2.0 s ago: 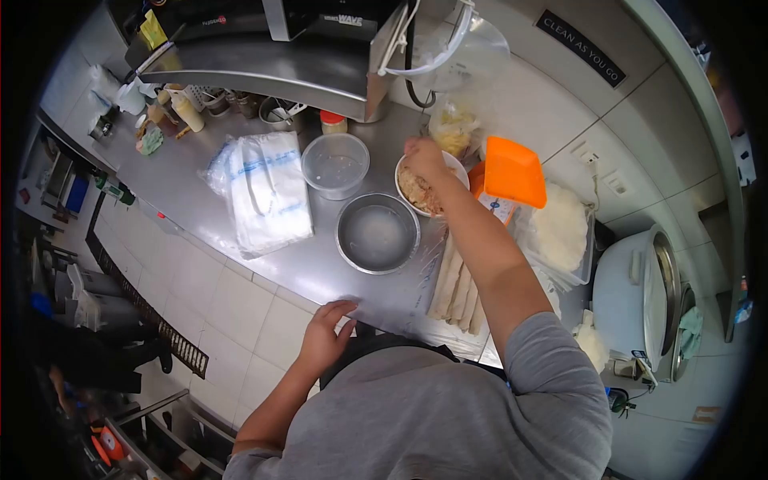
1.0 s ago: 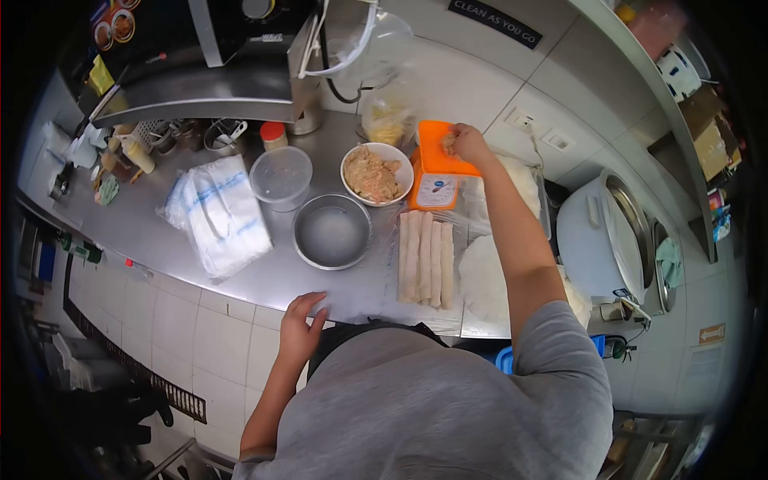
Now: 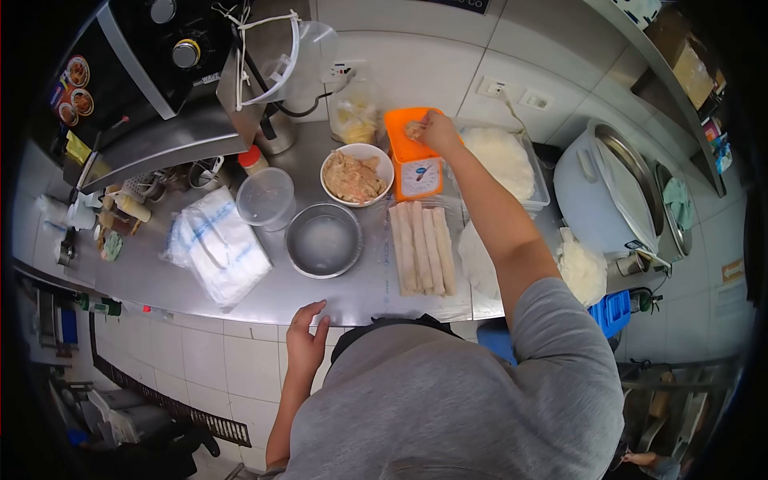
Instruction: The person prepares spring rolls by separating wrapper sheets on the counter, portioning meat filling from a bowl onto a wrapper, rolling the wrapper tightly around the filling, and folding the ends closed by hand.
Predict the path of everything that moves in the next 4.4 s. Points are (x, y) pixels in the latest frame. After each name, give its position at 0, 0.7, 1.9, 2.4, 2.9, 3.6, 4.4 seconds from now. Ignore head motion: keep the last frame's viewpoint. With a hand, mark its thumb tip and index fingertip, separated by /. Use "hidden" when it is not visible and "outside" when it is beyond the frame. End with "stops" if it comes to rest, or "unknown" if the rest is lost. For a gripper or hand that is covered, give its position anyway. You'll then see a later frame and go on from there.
portion of meat filling: (414, 130) (417, 132) (508, 268) (505, 266) (501, 267) (512, 266) (506, 269)
right hand: (414, 135)/(423, 123) (367, 150)/(359, 149) (508, 275)/(508, 258) (520, 266)/(524, 243) (509, 264)/(509, 251) (519, 269)/(518, 258) (512, 277)/(511, 268)

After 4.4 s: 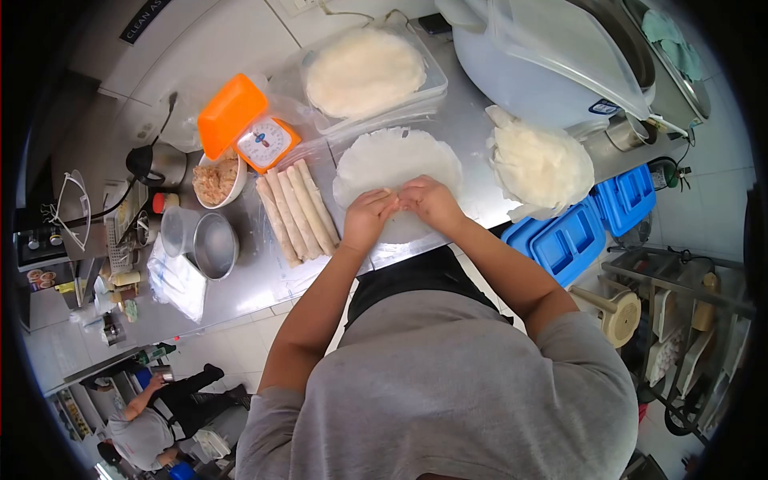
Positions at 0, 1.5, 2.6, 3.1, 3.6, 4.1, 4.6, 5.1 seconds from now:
portion of meat filling: (397, 198) (418, 199) (396, 200) (392, 202) (396, 199) (415, 199) (431, 197) (417, 204)
left hand: (395, 207)/(394, 195) (411, 209)/(413, 196) (374, 216)/(372, 201) (359, 212)/(362, 202) (390, 213)/(389, 200) (408, 204)/(406, 192) (429, 200)/(428, 190) (430, 209)/(425, 197)
right hand: (407, 207)/(401, 196) (426, 207)/(422, 193) (374, 210)/(374, 204) (369, 211)/(365, 204) (402, 206)/(397, 193) (429, 201)/(424, 189) (444, 202)/(438, 189) (436, 208)/(431, 194)

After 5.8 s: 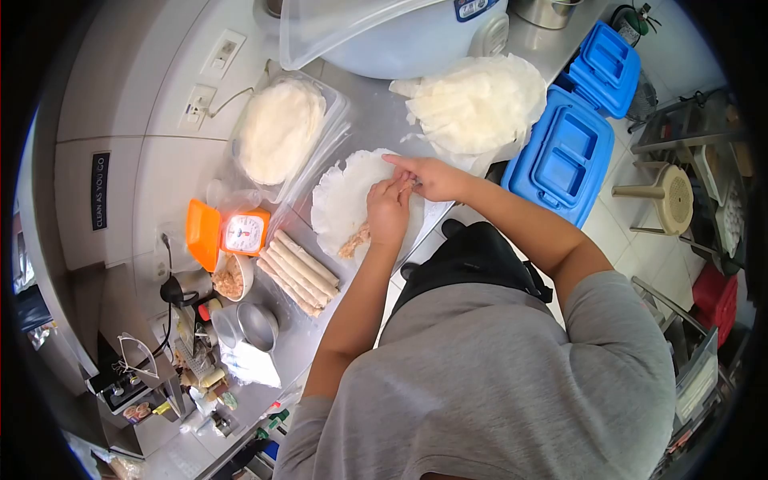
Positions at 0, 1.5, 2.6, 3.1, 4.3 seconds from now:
portion of meat filling: (370, 226) (370, 223) (372, 221) (376, 218) (341, 243)
left hand: (408, 191)/(402, 183) (341, 259)/(335, 251) (379, 225)/(372, 216) (360, 240)/(353, 231) (351, 255)/(331, 235)
right hand: (415, 188)/(385, 161) (350, 248)/(346, 242) (387, 217)/(376, 206) (406, 201)/(394, 192) (378, 185)/(382, 181)

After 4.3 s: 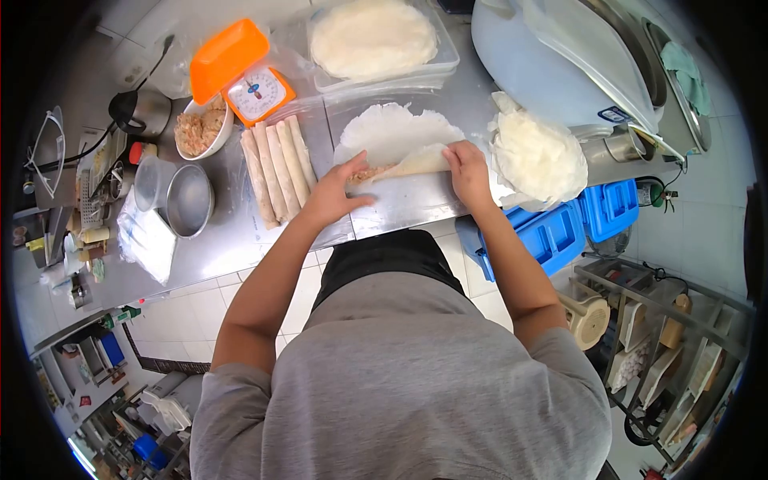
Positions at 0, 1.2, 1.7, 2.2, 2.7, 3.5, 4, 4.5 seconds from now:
round spring roll wrapper: (400, 149) (403, 151) (393, 139) (397, 146) (393, 144) (402, 153) (374, 166) (327, 152)
left hand: (372, 191)/(366, 159) (389, 120)/(413, 119) (376, 105)/(402, 96) (396, 119)/(420, 119) (346, 151)/(339, 149) (389, 186)/(382, 168) (367, 199)/(356, 176) (246, 272)/(236, 260)
right hand: (444, 152)/(448, 152) (365, 187)/(371, 170) (365, 179)/(371, 159) (396, 180)/(405, 160) (410, 179)/(418, 163) (411, 181)/(420, 165) (396, 162)/(402, 144) (180, 227)/(174, 202)

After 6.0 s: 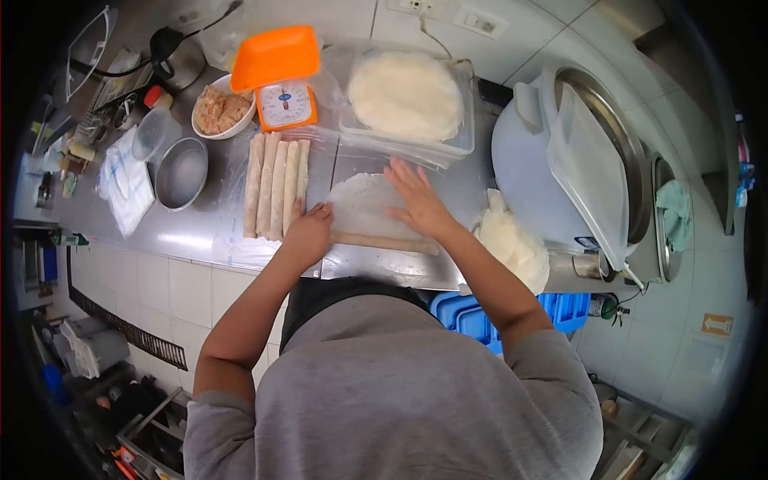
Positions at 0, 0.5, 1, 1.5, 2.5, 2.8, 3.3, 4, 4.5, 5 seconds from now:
round spring roll wrapper: (378, 220) (389, 218) (384, 221) (386, 233) (379, 232) (376, 232) (384, 227) (383, 221) (382, 212) (386, 205)
left hand: (319, 231)/(329, 216) (321, 231)/(331, 215) (355, 224)/(358, 199) (358, 253)/(354, 239) (342, 251)/(345, 239) (336, 244)/(340, 231) (354, 233)/(357, 220) (351, 235)/(363, 218) (350, 219)/(364, 205) (375, 229)/(383, 204)
right hand: (383, 218)/(388, 174) (341, 221)/(348, 177) (401, 238)/(407, 195) (410, 259)/(412, 248) (414, 252)/(410, 245) (410, 255)/(408, 248) (413, 238)/(410, 231) (406, 235)/(403, 225) (408, 223)/(404, 211) (403, 222)/(397, 203)

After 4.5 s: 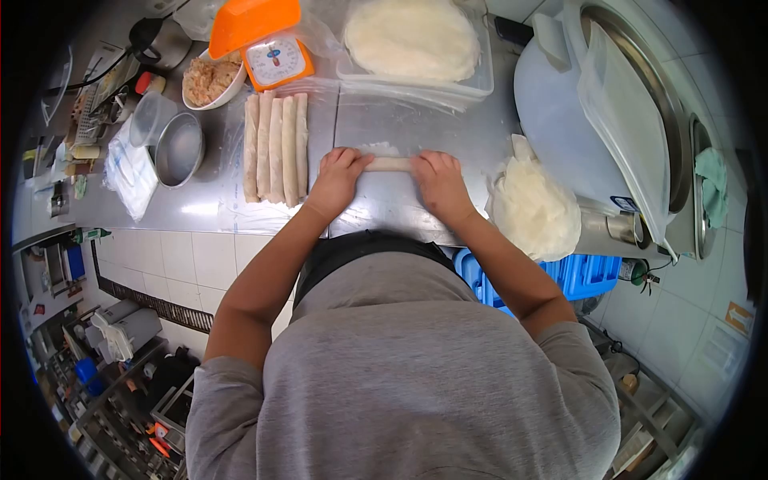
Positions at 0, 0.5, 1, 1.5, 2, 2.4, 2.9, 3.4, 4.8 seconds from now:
round spring roll wrapper: (388, 163) (392, 156) (371, 127) (289, 117) (234, 158) (225, 196) (213, 212) (207, 201) hidden
left hand: (355, 172)/(370, 156) (384, 181)/(390, 154) (331, 135)/(343, 102) (326, 110)/(314, 126) (282, 158)/(281, 154) (278, 210)/(275, 199) (271, 222)/(256, 215) (245, 219)/(227, 222) (256, 191)/(268, 193)
right hand: (420, 173)/(415, 160) (415, 172)/(406, 151) (414, 146)/(413, 137) (302, 199)/(319, 140) (200, 240)/(212, 164) (186, 258)/(225, 190) (204, 286)/(218, 208) (210, 314)/(203, 219) (288, 150)/(293, 179)

